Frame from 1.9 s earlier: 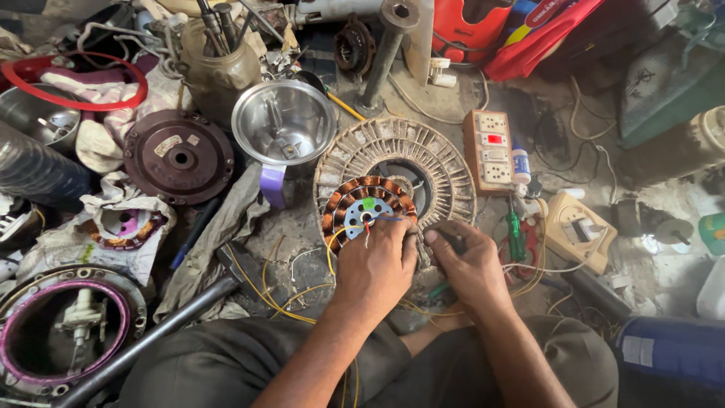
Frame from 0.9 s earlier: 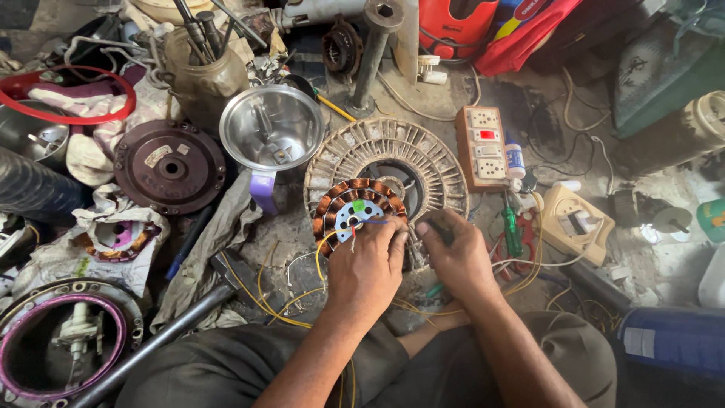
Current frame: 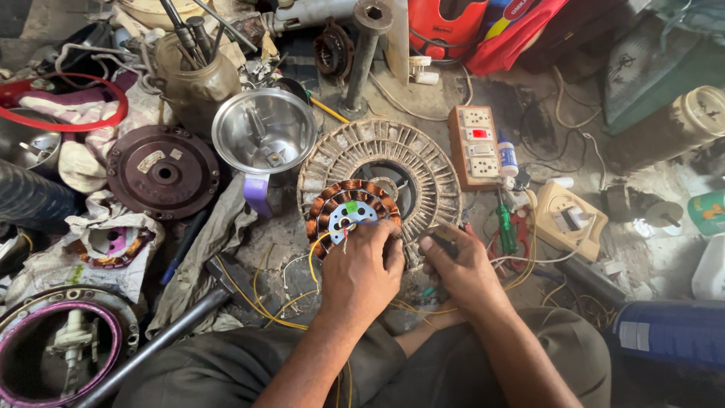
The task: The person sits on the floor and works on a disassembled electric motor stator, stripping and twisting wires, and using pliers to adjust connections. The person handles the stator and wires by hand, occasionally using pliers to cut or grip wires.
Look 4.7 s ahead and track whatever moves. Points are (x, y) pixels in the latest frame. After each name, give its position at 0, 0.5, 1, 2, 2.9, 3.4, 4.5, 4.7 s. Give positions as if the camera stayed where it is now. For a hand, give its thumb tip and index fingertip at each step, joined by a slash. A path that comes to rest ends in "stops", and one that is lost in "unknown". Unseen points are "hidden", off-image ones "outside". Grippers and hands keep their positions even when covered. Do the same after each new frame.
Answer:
right hand: (422, 241)/(420, 238) (430, 247)/(435, 237) (404, 398)/(400, 379) (429, 244)/(428, 235) (435, 245)/(437, 227) (419, 239)/(422, 222) (462, 314)/(459, 291) (578, 258)/(568, 240)

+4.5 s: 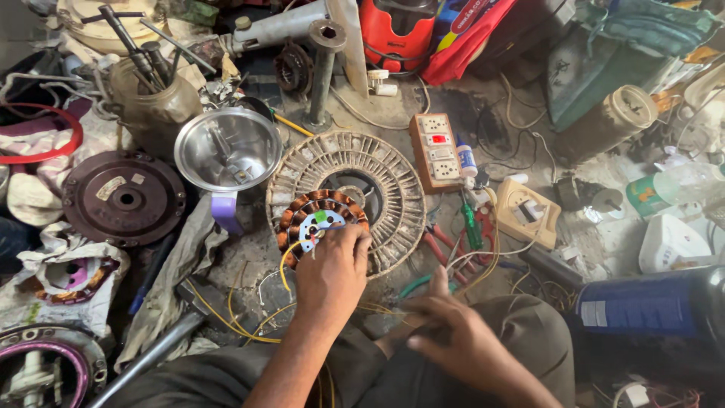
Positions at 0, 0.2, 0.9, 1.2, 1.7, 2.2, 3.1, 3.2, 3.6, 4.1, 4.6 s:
copper-wound motor stator: (322, 228) (329, 229) (338, 208) (339, 205) (336, 211) (331, 228) (332, 236) stops
dark piece of sandpaper: hidden hidden hidden hidden hidden hidden hidden hidden hidden (447, 242) (418, 232)
red-handled scissors: (484, 230) (484, 230) (484, 230) (484, 211) (515, 213) (421, 323) (466, 264) (454, 267) (446, 227) stops
left hand: (368, 241)/(361, 236) (372, 241)/(364, 236) (382, 222)/(372, 220) (384, 220)/(374, 218) (382, 222)/(374, 216) (378, 237)/(370, 231) (383, 246)/(373, 239) (383, 247)/(374, 243) (382, 244)/(374, 235) (382, 245)/(372, 236) (376, 249)/(371, 241)
right hand: (431, 302)/(427, 280) (531, 240)/(522, 224) (476, 219)/(486, 220) (472, 211)/(490, 218) (512, 204)/(534, 211) (427, 371)/(421, 343) (479, 275)/(466, 268) (453, 304)/(457, 277) (386, 395)/(380, 358) (433, 250)/(431, 236) (409, 238)/(412, 222)

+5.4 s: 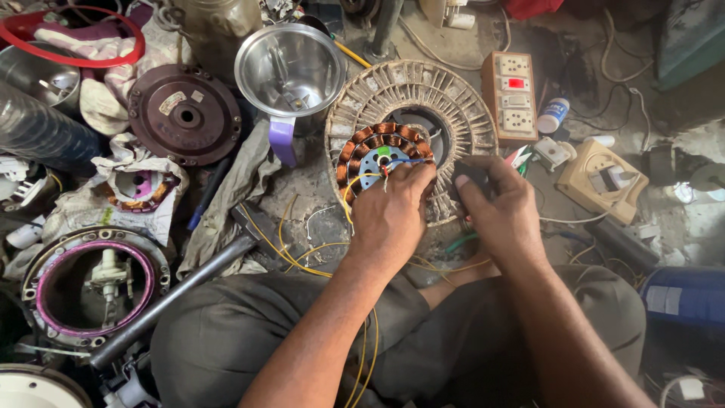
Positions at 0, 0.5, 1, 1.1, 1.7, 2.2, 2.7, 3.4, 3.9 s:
dark piece of sandpaper: (472, 179) (465, 178) (458, 180) (459, 180) (513, 173) (461, 173) (511, 163) (495, 168) (499, 160)
left hand: (416, 198)/(429, 172) (418, 191)/(423, 171) (422, 188)/(425, 169) (419, 189)/(428, 164) (426, 183)/(426, 170) (427, 180)/(426, 164) (433, 173)/(426, 164) (427, 181)/(429, 157) (428, 179)/(427, 166)
right hand: (460, 185)/(464, 166) (454, 183)/(460, 148) (440, 186)/(446, 168) (442, 184)/(446, 171) (504, 167)/(502, 154) (446, 187)/(445, 165) (489, 177)/(493, 155) (478, 182)/(480, 160) (482, 171)/(487, 152)

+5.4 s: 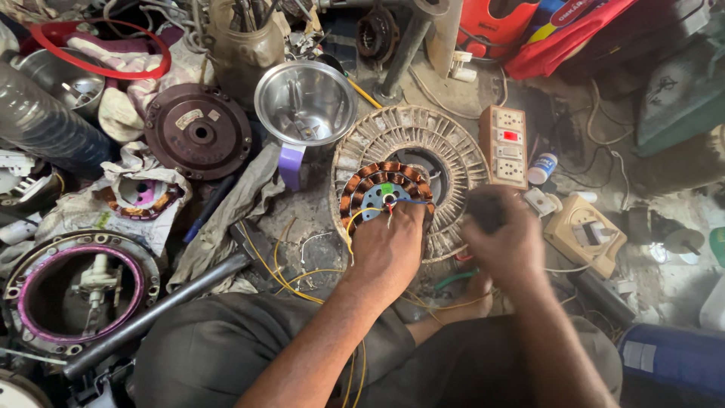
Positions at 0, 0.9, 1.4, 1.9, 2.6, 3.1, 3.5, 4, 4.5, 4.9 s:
copper-wound motor stator: (386, 201) (381, 203) (380, 204) (406, 214) (404, 210) (391, 200) (387, 199) (388, 200) (393, 204) (397, 210)
dark piece of sandpaper: (485, 211) (439, 242) (469, 239) (463, 255) (497, 236) (455, 217) (454, 211) (523, 223) (492, 245) (494, 249)
left hand: (408, 226)/(411, 217) (415, 226)/(411, 223) (416, 232)/(416, 223) (438, 233)/(430, 225) (436, 230)/(431, 225) (428, 223)/(422, 214) (426, 221)/(424, 209) (430, 219)/(424, 213) (433, 222)/(426, 219) (391, 251)/(379, 228)
right hand: (464, 218)/(472, 197) (417, 236)/(422, 226) (451, 235)/(452, 221) (448, 253)/(458, 230) (487, 238)/(483, 224) (442, 228)/(450, 198) (436, 221)/(444, 195) (510, 224)/(510, 211) (476, 251)/(486, 232) (478, 253)/(488, 235)

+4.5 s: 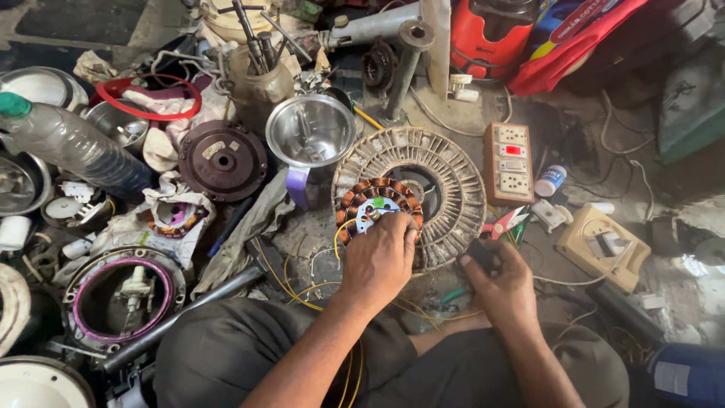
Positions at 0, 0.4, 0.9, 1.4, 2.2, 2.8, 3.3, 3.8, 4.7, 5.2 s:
copper-wound motor stator: (378, 215) (378, 219) (380, 220) (376, 219) (382, 218) (400, 221) (399, 221) (397, 222) (390, 222) (388, 221)
dark piece of sandpaper: (481, 254) (482, 257) (435, 246) (440, 249) hidden hidden hidden hidden hidden hidden
left hand: (414, 231)/(409, 228) (373, 257)/(362, 236) (396, 228)/(389, 212) (397, 230)/(390, 208) (374, 218)/(352, 209) (418, 244)/(413, 237) (416, 246)/(409, 242) (410, 246)/(404, 241) (408, 251)/(404, 246) (407, 251)/(403, 246)
right hand: (465, 260)/(477, 241) (466, 262)/(477, 244) (417, 252)/(431, 224) (423, 250)/(433, 228) (397, 264)/(425, 209) (417, 267)/(442, 214) (413, 267)/(442, 214) (419, 262)/(441, 249) (406, 267)/(423, 254) (415, 256)/(424, 255)

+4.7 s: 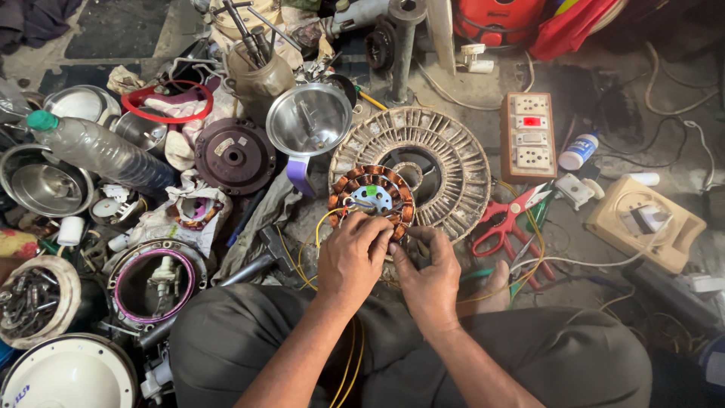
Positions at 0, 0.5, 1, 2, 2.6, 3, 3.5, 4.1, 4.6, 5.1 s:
copper-wound motor stator: (372, 203) (370, 202) (350, 205) (342, 204) (342, 204) (334, 208) stops
left hand: (391, 231)/(386, 226) (390, 231)/(385, 227) (366, 240)/(367, 222) (366, 242)/(364, 224) (365, 239)/(364, 228) (356, 249)/(355, 230) (347, 245)/(343, 226) (347, 247)/(349, 230) (353, 247)/(350, 228) (352, 242)/(350, 222)
right hand: (394, 248)/(412, 233) (401, 236)/(413, 235) (400, 226)/(409, 225) (383, 240)/(391, 234) (382, 248)/(386, 234) (388, 235)/(402, 235) (397, 237)/(405, 237) (392, 236)/(399, 238) (409, 234)/(415, 232) (396, 229)/(414, 229)

